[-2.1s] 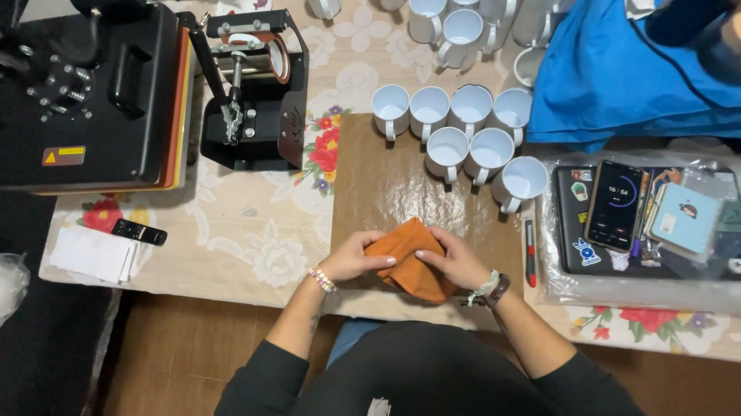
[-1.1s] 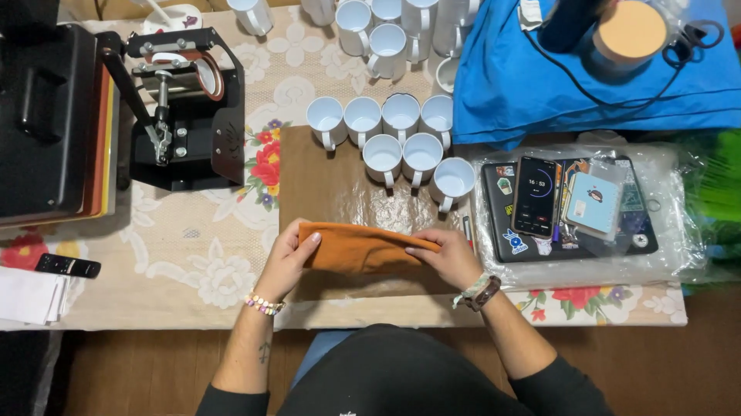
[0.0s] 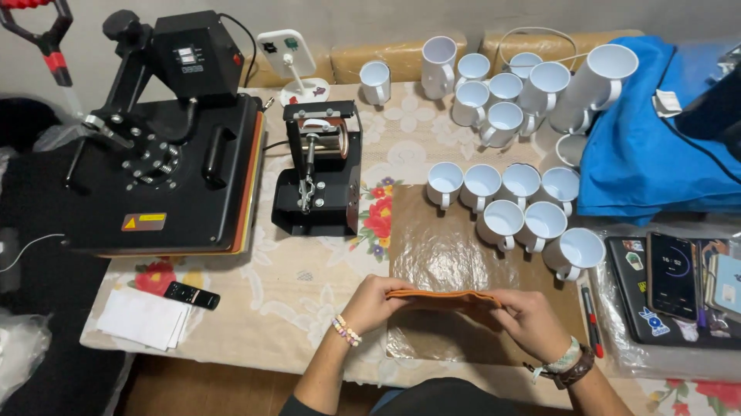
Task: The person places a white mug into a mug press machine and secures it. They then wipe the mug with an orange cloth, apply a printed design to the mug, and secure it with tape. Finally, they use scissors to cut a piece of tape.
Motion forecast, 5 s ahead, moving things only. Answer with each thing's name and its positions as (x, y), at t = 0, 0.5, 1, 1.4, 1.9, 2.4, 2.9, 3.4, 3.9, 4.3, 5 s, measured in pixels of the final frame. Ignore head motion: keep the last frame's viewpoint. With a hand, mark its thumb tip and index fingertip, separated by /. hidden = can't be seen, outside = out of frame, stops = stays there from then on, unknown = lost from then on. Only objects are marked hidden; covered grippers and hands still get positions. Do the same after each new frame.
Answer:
orange cloth: (446, 299) (449, 341) (451, 323) (443, 326) (438, 327) (476, 319) (475, 306) (463, 318) stops
white mug with printed design paper attached: (375, 83) (375, 83) (375, 83) (375, 83) (375, 83) (375, 83) (375, 83) (375, 83) (375, 80) (379, 83) (456, 246)
left hand: (411, 301)/(420, 291) (424, 302)/(428, 303) (427, 303)/(435, 296) (436, 329)/(440, 321) (512, 324)/(524, 314) (474, 292)/(475, 283) (510, 308)/(503, 296) (426, 302)/(416, 271) (407, 291)/(413, 283) (405, 294)/(412, 286) (457, 288)/(455, 279)
right hand: (493, 308)/(477, 294) (495, 311)/(520, 322) (511, 311)/(502, 302) (509, 327)/(501, 323) (523, 325)/(520, 308) (552, 312)/(535, 308) (517, 310)/(497, 287) (408, 186)/(408, 180) (380, 104)/(391, 93) (394, 91)/(393, 100) (486, 256)/(482, 266)

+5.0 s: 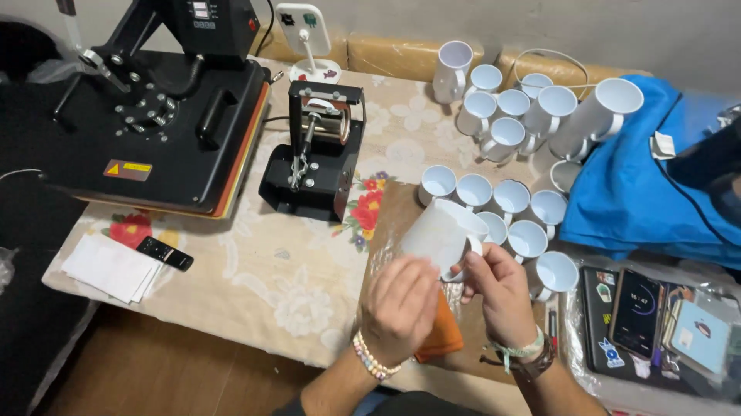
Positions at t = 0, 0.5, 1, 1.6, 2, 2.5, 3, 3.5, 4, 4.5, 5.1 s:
orange cloth: (441, 329) (441, 329) (441, 329) (441, 329) (441, 329) (441, 329) (441, 329) (436, 300) (427, 279) (416, 255) (411, 250)
white mug with printed design paper attached: (442, 237) (463, 288) (391, 251) (373, 242) (369, 243) (374, 239) (367, 240) (312, 236) (311, 201) (351, 238) (336, 254)
left hand: (436, 278)/(436, 269) (457, 304)/(421, 247) (395, 266)/(395, 211) (393, 278)/(360, 196) (369, 274)/(327, 210) (382, 298)/(350, 235) (368, 274)/(370, 224) (294, 208)/(314, 197) (296, 207)/(332, 204) (334, 213)/(381, 226) (330, 298)/(344, 210)
right hand: (470, 255)/(464, 265) (483, 310)/(471, 317) (427, 275)/(418, 286) (409, 285)/(400, 291) (405, 291)/(401, 300) (393, 272)/(390, 279) (364, 267)/(363, 272) (409, 292)/(426, 264) (420, 296)/(420, 269) (400, 258)/(380, 215) (401, 253)/(366, 215)

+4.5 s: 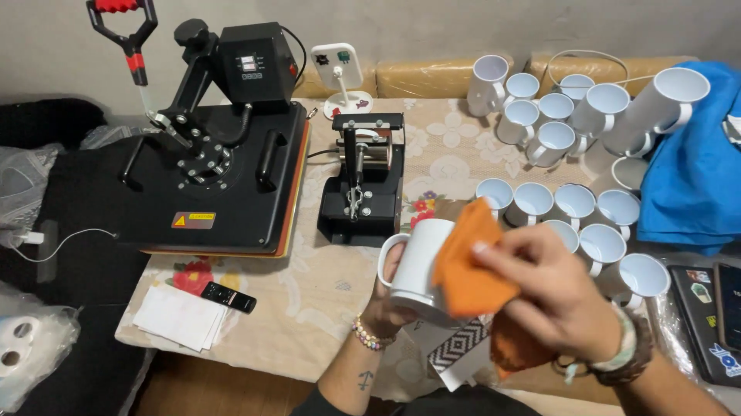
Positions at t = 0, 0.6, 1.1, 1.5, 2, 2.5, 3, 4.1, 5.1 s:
orange cloth: (486, 277) (487, 277) (457, 300) (470, 277) (541, 223) (506, 290) (478, 306) (566, 376) (566, 376)
white mug with printed design paper attached: (426, 269) (451, 294) (447, 257) (452, 236) (404, 216) (417, 230) (390, 221) (306, 247) (437, 293)
left hand: (399, 244)/(451, 253) (443, 341)/(435, 245) (413, 266)/(467, 259) (415, 250)/(474, 242) (375, 239)/(434, 223) (385, 271)/(416, 225) (350, 260)/(402, 203) (348, 290)/(390, 194) (412, 339)/(409, 241)
right hand: (508, 290)/(480, 248) (506, 284)/(466, 249) (485, 301)/(453, 304) (478, 292)/(466, 289) (552, 228)/(530, 201) (506, 289)/(473, 275) (506, 314)/(453, 288) (494, 301)/(501, 256) (543, 260)/(549, 229)

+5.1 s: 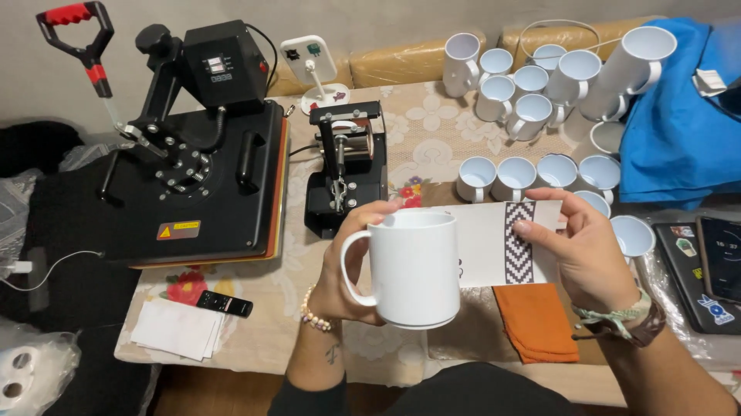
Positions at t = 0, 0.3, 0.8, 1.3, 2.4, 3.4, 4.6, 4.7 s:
orange cloth: (535, 322) (535, 322) (535, 322) (535, 322) (535, 322) (487, 288) (461, 297) (463, 317)
white mug with printed design paper attached: (413, 268) (440, 265) (453, 251) (446, 258) (448, 269) (440, 278) (438, 282) (434, 280)
left hand: (394, 316)/(381, 220) (429, 315)/(404, 232) (457, 307)/(406, 230) (447, 301)/(413, 232) (447, 316)/(427, 240) (438, 321)/(424, 248) (444, 316)/(432, 255) (445, 315)/(427, 254)
right hand: (520, 228)/(524, 197) (525, 208)/(534, 179) (479, 252)/(464, 253) (484, 309)/(496, 267) (464, 312)/(480, 313) (514, 272)/(500, 253) (466, 305)/(454, 283) (470, 316)/(452, 305)

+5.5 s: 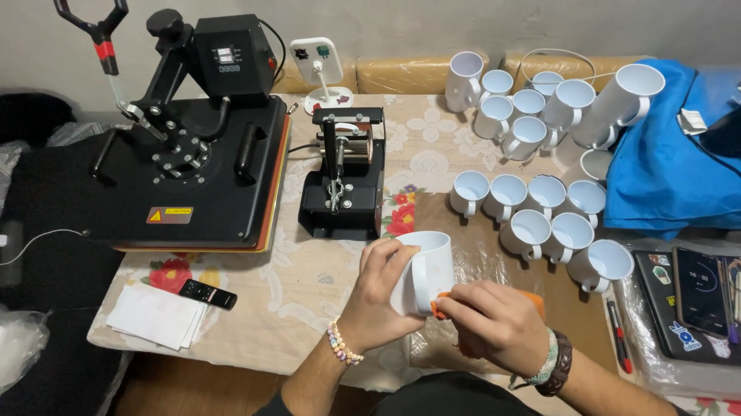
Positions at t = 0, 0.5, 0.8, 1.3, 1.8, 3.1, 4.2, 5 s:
orange cloth: (475, 312) (489, 315) (505, 351) (510, 331) stops
white mug with printed design paper attached: (423, 273) (422, 271) (424, 278) (427, 289) (428, 289) (426, 287) (427, 256) (414, 283)
left hand: (428, 309)/(419, 250) (419, 311)/(408, 242) (418, 321)/(408, 249) (420, 330)/(414, 259) (422, 330)/(417, 260) (428, 327)/(417, 259) (433, 277)/(408, 245) (415, 313)/(402, 258)
right hand: (457, 312)/(441, 300) (492, 301)/(487, 286) (493, 304)/(499, 287) (449, 321)/(439, 310) (449, 322)/(444, 304) (444, 330)/(458, 317) (488, 330)/(486, 322) (484, 329)/(485, 316)

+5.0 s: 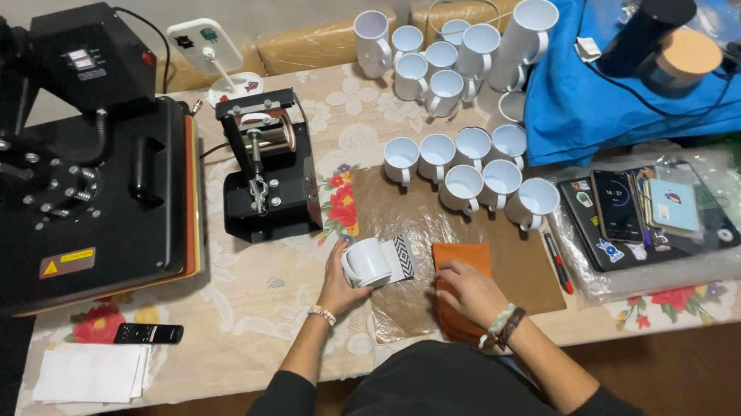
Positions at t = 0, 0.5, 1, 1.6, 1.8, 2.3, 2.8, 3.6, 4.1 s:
white mug with printed design paper attached: (367, 262) (355, 267) (342, 274) stops
round tan disc: (690, 52) (690, 52) (686, 48) outside outside outside (657, 85) stops
roll of packing tape: (671, 79) (671, 79) (671, 79) (671, 79) (676, 62) (692, 101) (649, 174) (509, 288) (431, 286)
left hand: (373, 292)/(348, 242) (366, 300)/(322, 244) (358, 276)/(313, 257) (647, 96)/(677, 82) (661, 82)/(666, 80) (663, 132)/(684, 120) (619, 218)/(641, 207) (520, 334)/(494, 230) (439, 324)/(433, 302)
right hand: (439, 291)/(438, 278) (523, 210)/(524, 198) (645, 87)/(668, 68) outside outside outside (703, 109)/(694, 114) (534, 323)/(508, 322) (442, 336)/(432, 292)

